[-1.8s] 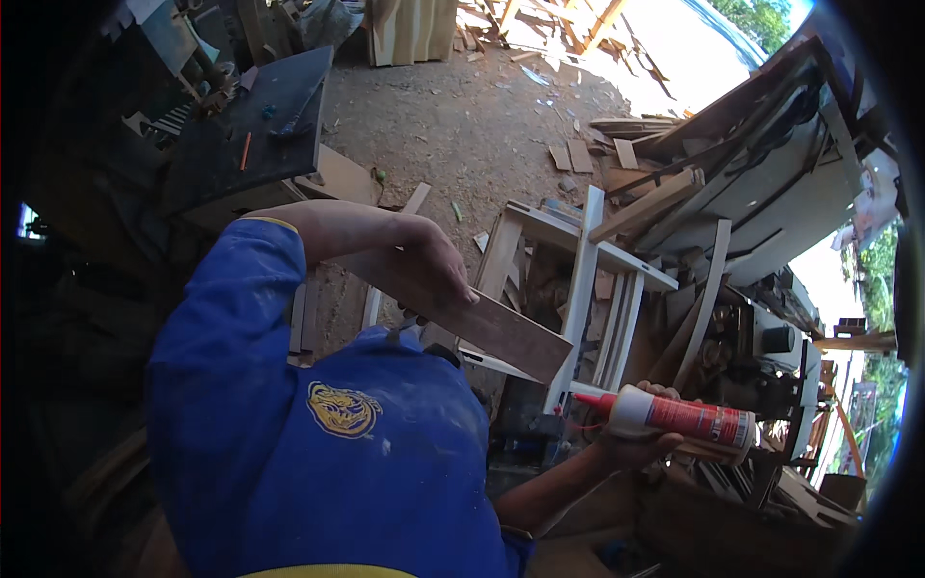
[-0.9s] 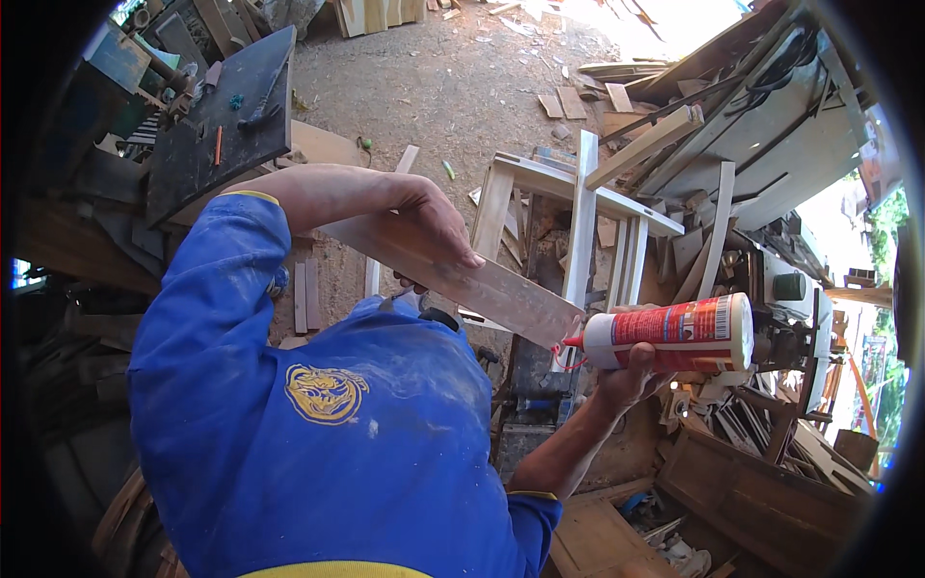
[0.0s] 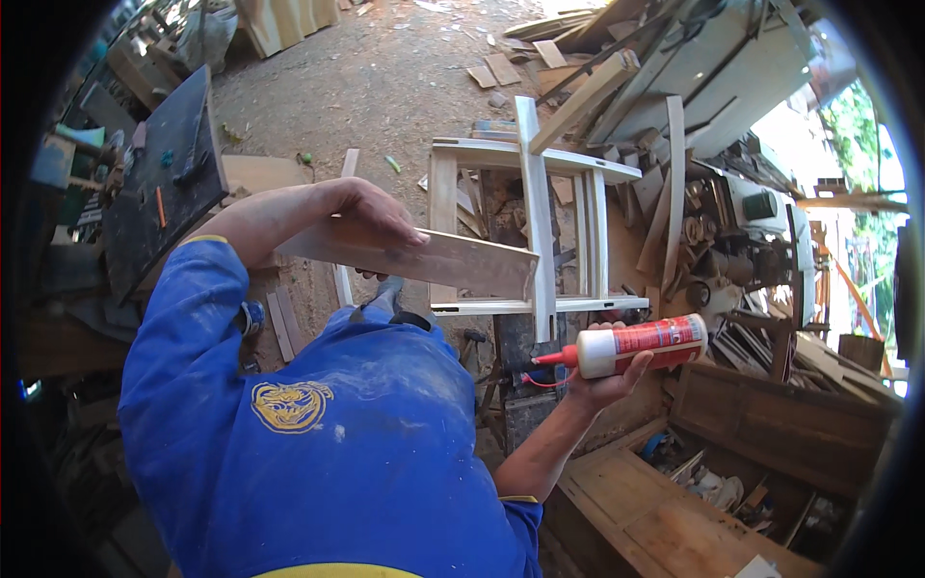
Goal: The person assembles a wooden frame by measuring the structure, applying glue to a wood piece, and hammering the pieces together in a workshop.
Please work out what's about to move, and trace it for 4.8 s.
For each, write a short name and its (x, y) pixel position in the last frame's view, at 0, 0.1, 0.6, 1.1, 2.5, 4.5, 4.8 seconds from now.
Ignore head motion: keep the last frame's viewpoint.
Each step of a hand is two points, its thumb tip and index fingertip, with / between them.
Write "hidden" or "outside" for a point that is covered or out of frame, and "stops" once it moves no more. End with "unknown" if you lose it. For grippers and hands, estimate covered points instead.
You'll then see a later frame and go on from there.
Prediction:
wooden plank with tenon ends: (409, 256) (410, 235) (597, 230) (696, 282) (573, 230) (632, 337) (633, 336)
red and white glue bottle: (633, 347) (622, 374) (525, 440) (536, 437) (546, 446) stops
left hand: (428, 242)/(402, 270) (425, 229)/(402, 251) (533, 164)/(531, 187) (683, 214)/(677, 224) (597, 224)/(567, 229) (649, 335)/(648, 324) (648, 335)/(646, 325)
right hand: (652, 360)/(630, 328) (645, 383)/(627, 358) (539, 446)/(537, 433) (547, 443)/(538, 424) (576, 340)/(590, 317) (568, 333)/(577, 329) (567, 331)/(576, 328)

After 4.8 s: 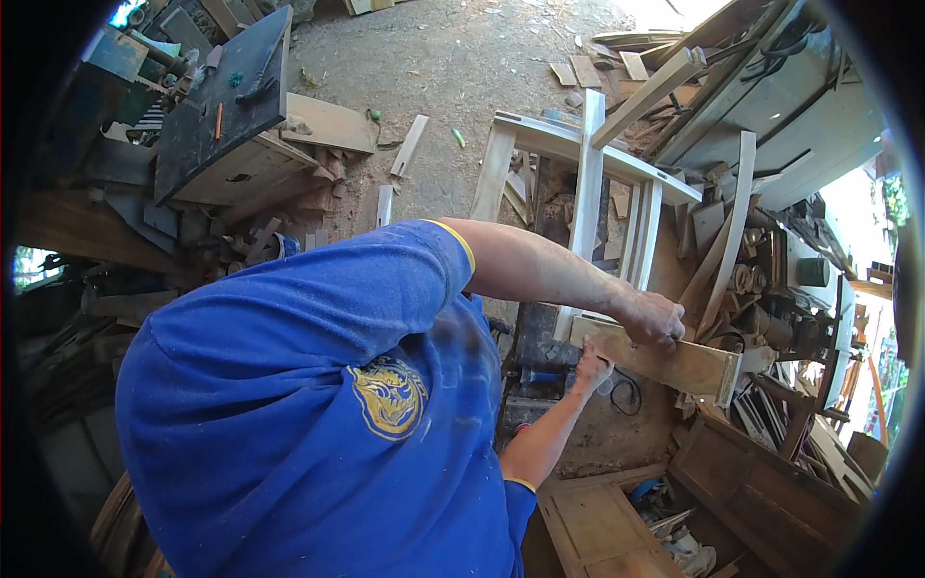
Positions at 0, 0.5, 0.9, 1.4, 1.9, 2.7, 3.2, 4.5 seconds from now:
wooden plank with tenon ends: (655, 358) (647, 360) (633, 380) (628, 378) (640, 354) (647, 341) stops
dark claw hammer: (262, 78) (262, 78) (262, 78) (262, 78) (262, 78) (262, 78) (262, 78) (388, 138)
left hand: (670, 356)/(671, 346) (652, 358)/(654, 343) (654, 389)/(677, 373) (641, 304)/(647, 296) (554, 304)/(582, 288) (561, 308)/(591, 297) (594, 167)/(599, 162) (353, 137)/(358, 135)
right hand: (589, 337)/(599, 337) (585, 338)/(601, 337) (579, 345)/(597, 343) (573, 335)/(584, 335) (572, 343)/(577, 343) (574, 330)/(588, 331) (511, 328)/(521, 326) (432, 153)/(448, 119)

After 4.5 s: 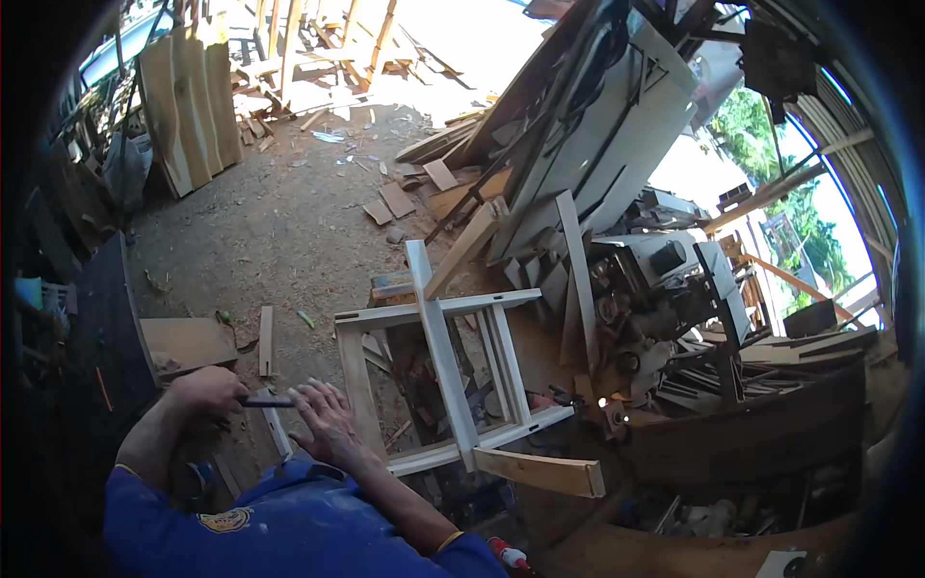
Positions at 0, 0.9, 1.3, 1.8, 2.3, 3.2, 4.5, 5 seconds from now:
wooden plank with tenon ends: (538, 471) (538, 471) (539, 474) (532, 495) (532, 495) (532, 495) (514, 466) (501, 450)
dark claw hammer: (263, 402) (520, 548) (600, 519) (457, 537) (443, 519) (445, 521) (573, 503) (591, 539)
left hand: (235, 412)/(236, 404) (486, 471)/(511, 452) (535, 485)/(560, 483) (464, 462)/(482, 442) (471, 462)/(476, 442) (471, 454)/(474, 441) (531, 484)/(541, 482) (522, 481)/(534, 477)
right hand: (310, 418)/(308, 389) (517, 554)/(505, 555) (595, 554)/(614, 544) (484, 529)/(481, 522) (470, 510)/(467, 504) (472, 509)/(467, 506) (574, 535)/(599, 513) (567, 549)/(587, 540)

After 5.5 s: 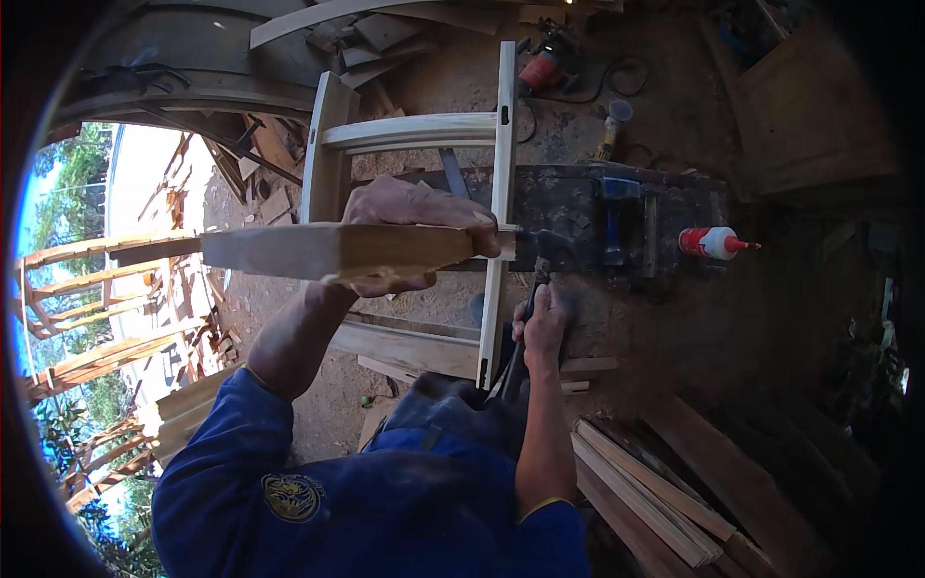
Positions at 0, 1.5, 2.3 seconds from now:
wooden plank with tenon ends: (347, 251) (468, 235) (577, 128)
dark claw hammer: (530, 318) hidden (628, 202)
left hand: (439, 292)/(488, 231) (432, 303)/(486, 208) (471, 447)/(471, 446)
right hand: (551, 286)/(538, 294) (539, 249)/(562, 219) (575, 215)/(575, 189)

